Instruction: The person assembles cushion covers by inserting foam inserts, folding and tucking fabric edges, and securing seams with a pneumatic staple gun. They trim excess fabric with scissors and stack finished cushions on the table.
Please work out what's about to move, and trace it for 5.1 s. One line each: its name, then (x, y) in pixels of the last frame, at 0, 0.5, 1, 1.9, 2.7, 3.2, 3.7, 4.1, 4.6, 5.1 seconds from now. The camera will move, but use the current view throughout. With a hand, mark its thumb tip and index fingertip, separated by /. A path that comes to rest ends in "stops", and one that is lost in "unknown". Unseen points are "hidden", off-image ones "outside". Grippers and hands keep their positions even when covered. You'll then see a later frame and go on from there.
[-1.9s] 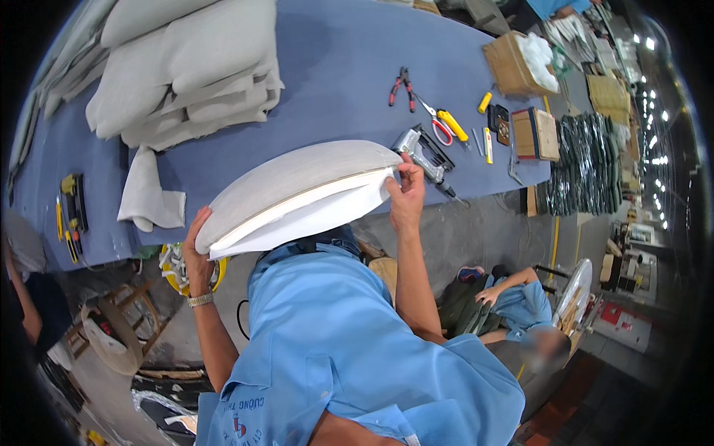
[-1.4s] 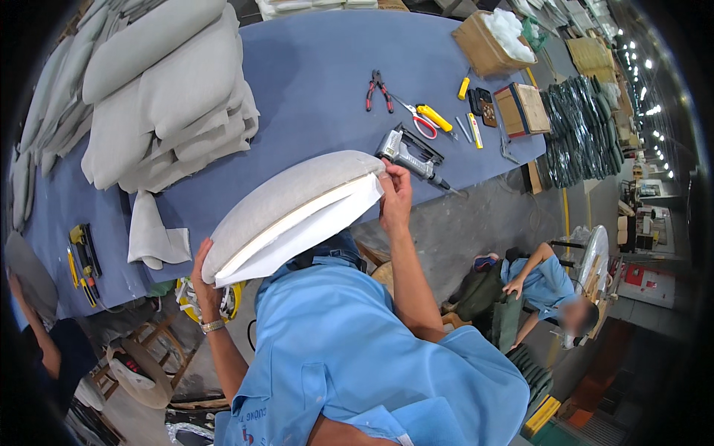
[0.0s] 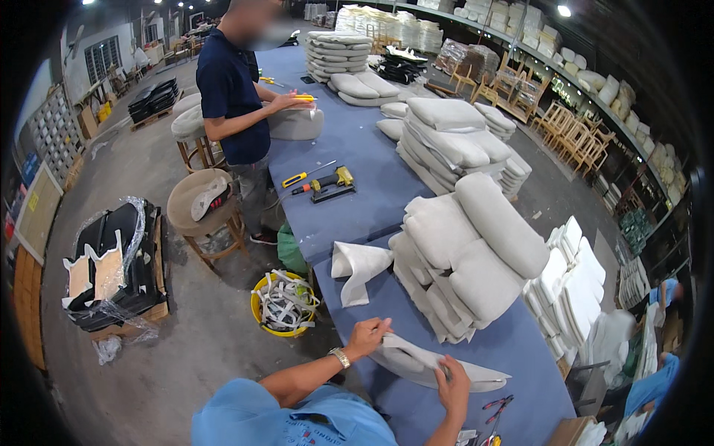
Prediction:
gray upholstered cushion panel: (433, 367) (421, 383) (416, 396) (424, 404) stops
left hand: (389, 324)/(388, 331) (355, 345)/(361, 341) (339, 349)/(342, 328) outside/(332, 444) (336, 411)/(336, 405) (359, 410)/(354, 408) (331, 387)/(328, 380) (339, 388)/(345, 376) (358, 372)/(358, 360) outside
right hand: (440, 370)/(443, 362) (452, 445)/(465, 439) outside/(461, 445) (460, 445)/outside outside outside (463, 436)/(474, 438) stops

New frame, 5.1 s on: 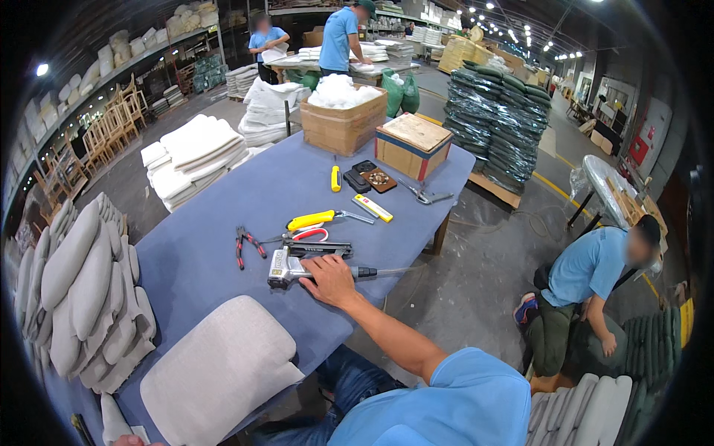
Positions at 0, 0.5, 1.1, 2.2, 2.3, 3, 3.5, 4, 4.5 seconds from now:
gray upholstered cushion panel: (221, 370) (221, 370) (221, 370) (221, 370) (221, 370) (221, 370) (221, 370) (221, 370) (207, 392)
left hand: outside outside/(386, 395) outside/(382, 376) outside/(391, 393) outside/(392, 399) outside/(394, 378) outside/(368, 445) outside (198, 438)/(170, 426)
right hand: (302, 281)/(304, 263) (300, 281)/(301, 264) (302, 281)/(304, 263) (301, 282)/(303, 264) (300, 283)/(302, 265) (302, 281)/(304, 264) (295, 281)/(297, 262) (314, 256)/(311, 244) (280, 386)/(257, 375)

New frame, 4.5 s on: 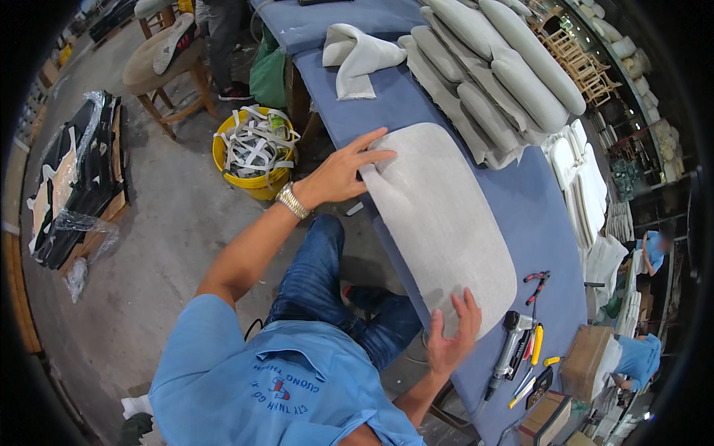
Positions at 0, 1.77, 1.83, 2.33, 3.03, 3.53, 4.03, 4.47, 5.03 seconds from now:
gray upholstered cushion panel: (440, 225) (550, 236) (554, 236) (548, 227) (534, 233) (531, 240) (590, 238) (561, 202) (519, 196)
left hand: (374, 179)/(398, 152) (442, 130)/(425, 121) (441, 127)/(424, 119) (411, 136)/(406, 128) (397, 143)/(402, 133) (390, 154)/(392, 144) (463, 147)/(451, 134) (460, 125)/(441, 120) (437, 100)/(432, 102)
right hand: (434, 314)/(454, 297) (451, 137)/(458, 129) (450, 139)/(458, 131) (430, 142)/(437, 139) (417, 149)/(424, 136) (407, 164)/(417, 154) (485, 165)/(500, 155) (538, 298)/(547, 292) (527, 369)/(530, 368)

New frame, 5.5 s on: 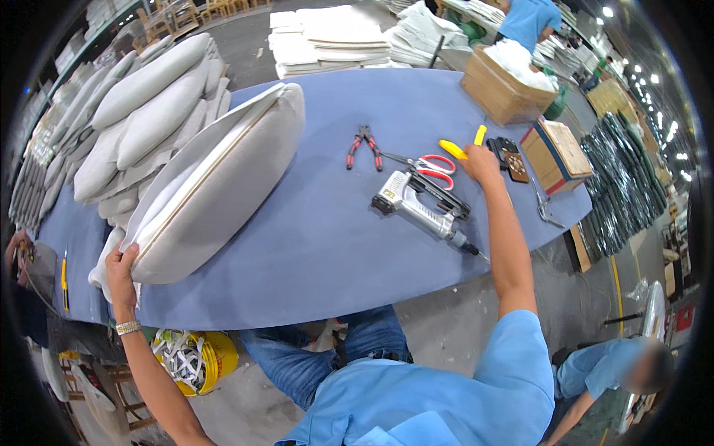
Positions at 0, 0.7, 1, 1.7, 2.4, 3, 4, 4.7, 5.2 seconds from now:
gray upholstered cushion panel: (214, 187) (201, 195) (196, 204) (186, 229) (198, 221) (181, 236) (176, 237) (234, 230) (247, 243)
red and white handled scissors: (426, 167) hidden hidden hidden (181, 294) (168, 285) (183, 268) (437, 157) (430, 176)
yellow utility knife: (456, 152) hidden hidden hidden hidden hidden hidden (469, 161) (469, 161)
left hand: (133, 246)/(137, 237) (151, 229)/(154, 233) (151, 224)/(155, 227) (157, 234)/(160, 234) (164, 258)/(169, 265) (164, 250)/(169, 257) (164, 253)/(171, 259) (132, 239)/(163, 253) (150, 272)/(169, 275)
right hand: (456, 161)/(460, 152) (361, 118)/(362, 96) (430, 141)/(429, 125) (430, 98)/(431, 85) (226, 278)/(216, 242) (211, 275)/(202, 237) (210, 271)/(205, 237) (436, 163)/(438, 142) (335, 179)/(346, 158)

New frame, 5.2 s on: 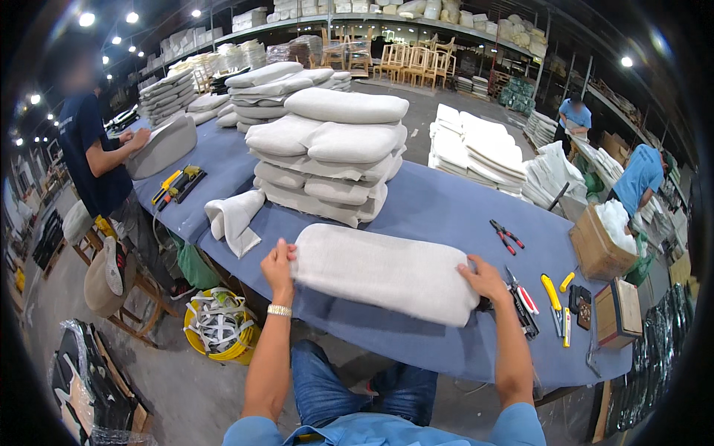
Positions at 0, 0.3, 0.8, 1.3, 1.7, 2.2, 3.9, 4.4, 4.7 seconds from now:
gray upholstered cushion panel: (382, 273) (382, 277) (323, 41) (318, 125) (325, 128) (332, 132) stops
gray fabric cushion cover: hidden hidden hidden hidden hidden hidden hidden (285, 88) (299, 100)
left hand: (282, 240)/(293, 255) (301, 259)/(294, 255) outside (308, 262)/(295, 246) (318, 261)/(309, 247) (316, 262)/(309, 250) (222, 107)/(233, 98) (251, 75)/(249, 68) unknown
right hand: (460, 268)/(471, 257) (457, 255)/(472, 236) (509, 110)/(527, 90) (390, 120)/(390, 116) (414, 129)/(414, 128) (420, 247)/(417, 246) (370, 296)/(391, 284) (365, 273)/(388, 266) (358, 272)/(372, 268)

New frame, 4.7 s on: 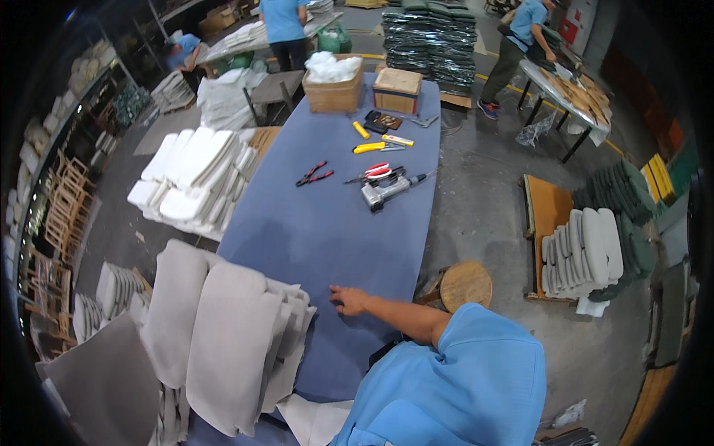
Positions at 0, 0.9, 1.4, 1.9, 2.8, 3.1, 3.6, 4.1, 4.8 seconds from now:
gray fabric cushion cover: (149, 369) (355, 244) (342, 253) (332, 257) stops
brown and dark smartphones: (385, 119) (385, 119) (385, 119) (389, 123) (409, 116) (439, 124) (455, 96) (432, 66) (407, 93)
wooden box lid: (398, 80) (398, 80) (398, 80) (398, 80) (398, 80) (398, 80) (408, 84) (402, 61) (402, 61)
right hand: (339, 309)/(331, 298) (465, 270)/(462, 273) (486, 262)/(486, 269) (398, 136)/(396, 127) (414, 132)/(411, 128) (453, 147)/(438, 138) (467, 119)/(456, 113) (439, 84)/(429, 78) (406, 109)/(398, 100)

